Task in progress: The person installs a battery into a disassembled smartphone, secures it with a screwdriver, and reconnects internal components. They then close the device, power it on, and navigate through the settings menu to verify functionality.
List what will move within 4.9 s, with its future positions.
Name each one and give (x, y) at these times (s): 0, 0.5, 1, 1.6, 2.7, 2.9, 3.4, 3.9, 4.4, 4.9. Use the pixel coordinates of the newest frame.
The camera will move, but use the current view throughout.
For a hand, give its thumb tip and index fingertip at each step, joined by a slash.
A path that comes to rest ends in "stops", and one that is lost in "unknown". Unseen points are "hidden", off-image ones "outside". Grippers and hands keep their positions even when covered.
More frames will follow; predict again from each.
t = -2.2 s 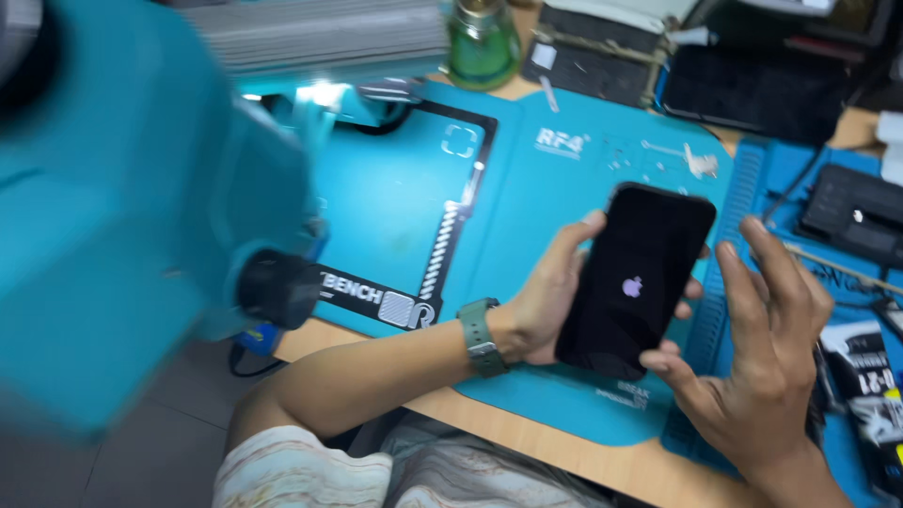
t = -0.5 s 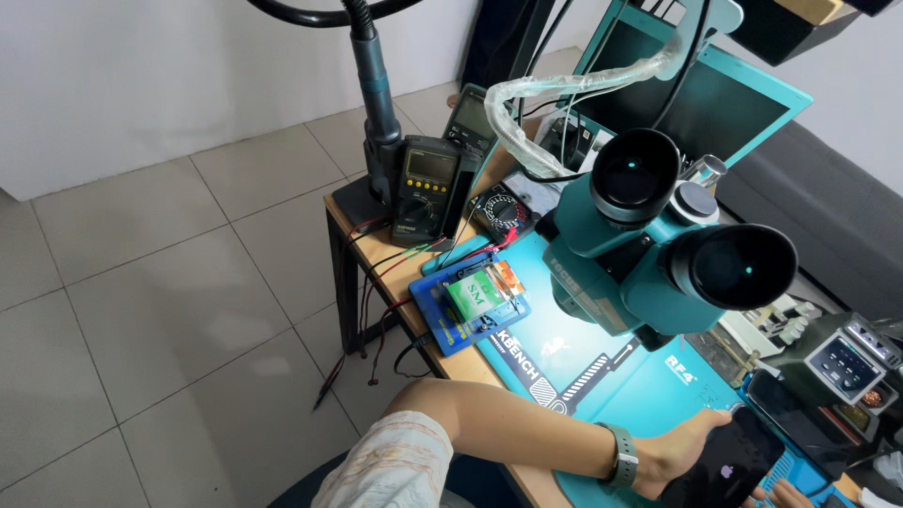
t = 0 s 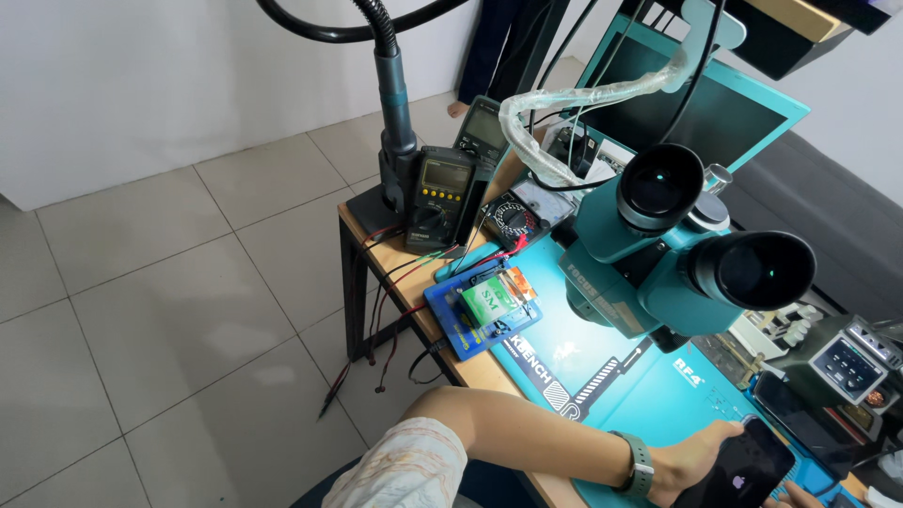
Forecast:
black iPhone: (739, 476) (735, 484) (739, 478) (758, 497) (777, 495) (748, 484) (761, 496) (763, 497) (771, 498) (777, 507)
left hand: (740, 426)/(716, 451) (736, 426)/(712, 456) (738, 429)/(770, 490) (760, 452)/outside (759, 442)/(776, 498) (727, 432)/(740, 477) (745, 446)/(770, 488) (747, 450)/(775, 493) (761, 457)/(778, 482) (771, 473)/(778, 484)

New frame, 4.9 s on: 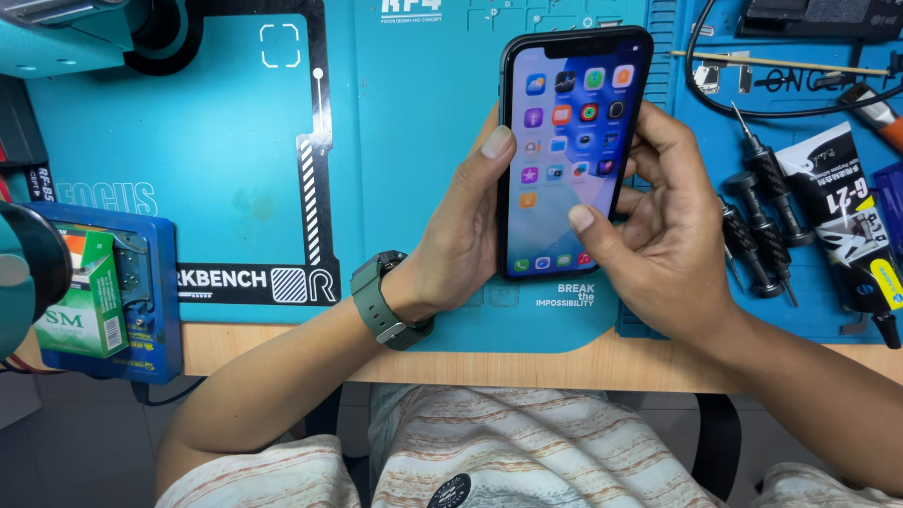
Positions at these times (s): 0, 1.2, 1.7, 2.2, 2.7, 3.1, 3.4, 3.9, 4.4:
left hand: (510, 141)/(567, 98) (479, 123)/(556, 90) (490, 140)/(532, 59) (501, 138)/(552, 63) (511, 138)/(564, 83) (511, 138)/(563, 85) (509, 139)/(564, 91) (514, 139)/(566, 90) (509, 136)/(567, 79)
right hand: (577, 214)/(622, 111) (591, 213)/(619, 103) (615, 230)/(633, 90) (617, 244)/(608, 106) (609, 241)/(613, 102) (602, 220)/(614, 102) (592, 213)/(615, 104) (593, 201)/(616, 98) (623, 207)/(609, 102)

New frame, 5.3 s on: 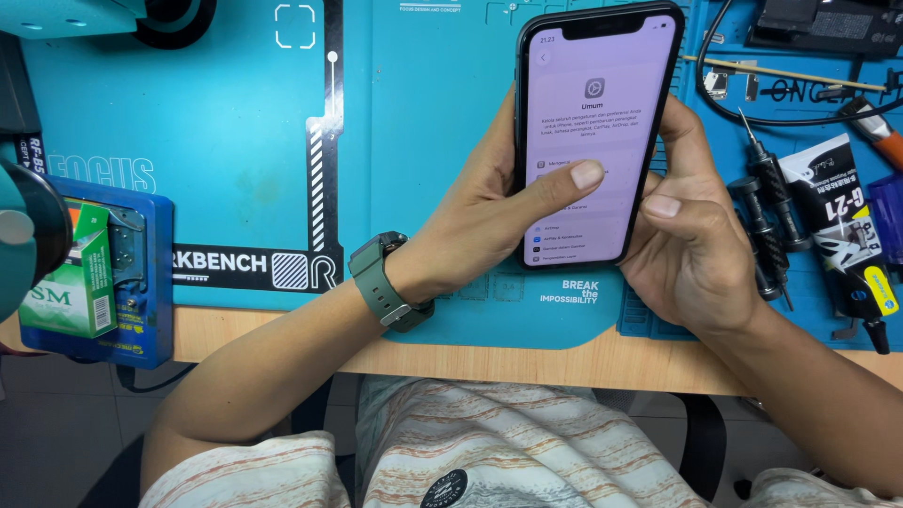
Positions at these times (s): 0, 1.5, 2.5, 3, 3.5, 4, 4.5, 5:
left hand: (591, 179)/(590, 89) (576, 183)/(575, 77) (556, 137)/(588, 85) (587, 213)/(572, 79) (537, 144)/(582, 95) (540, 129)/(586, 91) (511, 95)/(549, 133) (508, 94)/(540, 142)
right hand: (652, 207)/(630, 99) (655, 208)/(627, 107) (654, 207)/(628, 103) (651, 208)/(626, 107) (653, 211)/(627, 105) (597, 226)/(634, 100) (618, 213)/(620, 110) (621, 219)/(619, 112)

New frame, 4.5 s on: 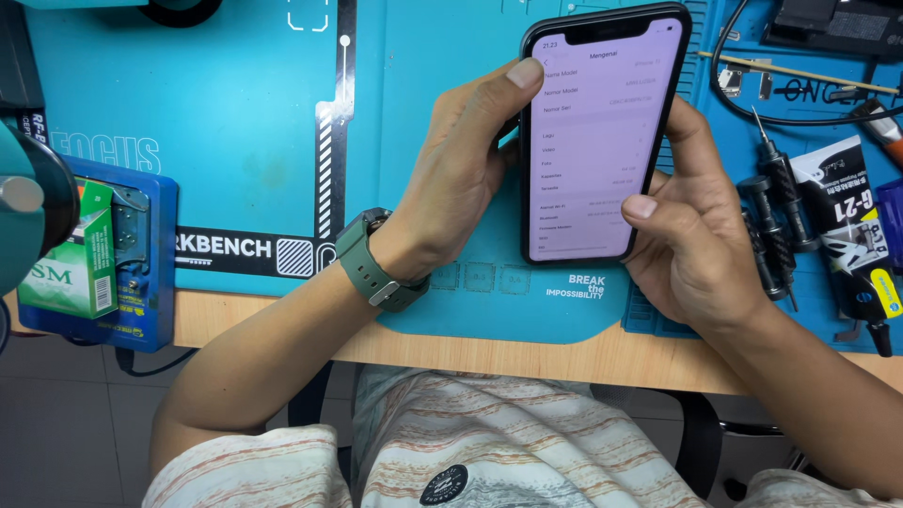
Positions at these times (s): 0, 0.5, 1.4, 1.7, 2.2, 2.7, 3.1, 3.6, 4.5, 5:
left hand: (533, 78)/(568, 120) (531, 77)/(558, 129) (543, 84)/(551, 139) (539, 83)/(565, 126) (543, 87)/(575, 122) (547, 93)/(597, 104) (548, 96)/(599, 106) (549, 96)/(599, 103) (550, 98)/(600, 102) (548, 97)/(603, 86)
right hand: (632, 206)/(636, 103) (634, 211)/(635, 104) (623, 207)/(634, 102) (630, 210)/(636, 101) (614, 226)/(640, 101) (604, 219)/(644, 99) (617, 196)/(643, 94) (620, 199)/(645, 97) (608, 212)/(644, 98) (620, 207)/(640, 101)

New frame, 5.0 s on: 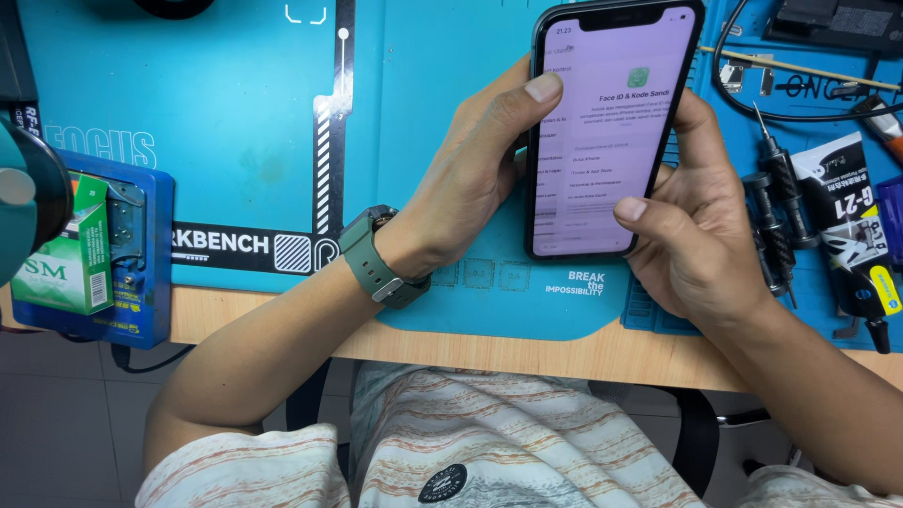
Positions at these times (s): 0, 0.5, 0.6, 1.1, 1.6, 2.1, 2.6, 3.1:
black iPhone: (608, 130) (606, 130) (603, 128) (605, 128) (609, 128) (701, 62) (692, 31) outside
left hand: (551, 91)/(606, 80) (549, 93)/(598, 89) (550, 91)/(595, 89) (549, 93)/(597, 92) (537, 84)/(603, 85) (594, 118)/(637, 51) (588, 95)/outside outside
right hand: (622, 203)/(643, 96) (604, 230)/(647, 92) (596, 230)/(645, 93) (626, 218)/(641, 92) (636, 217)/(646, 85) (711, 185)/(766, 11) (629, 202)/outside outside

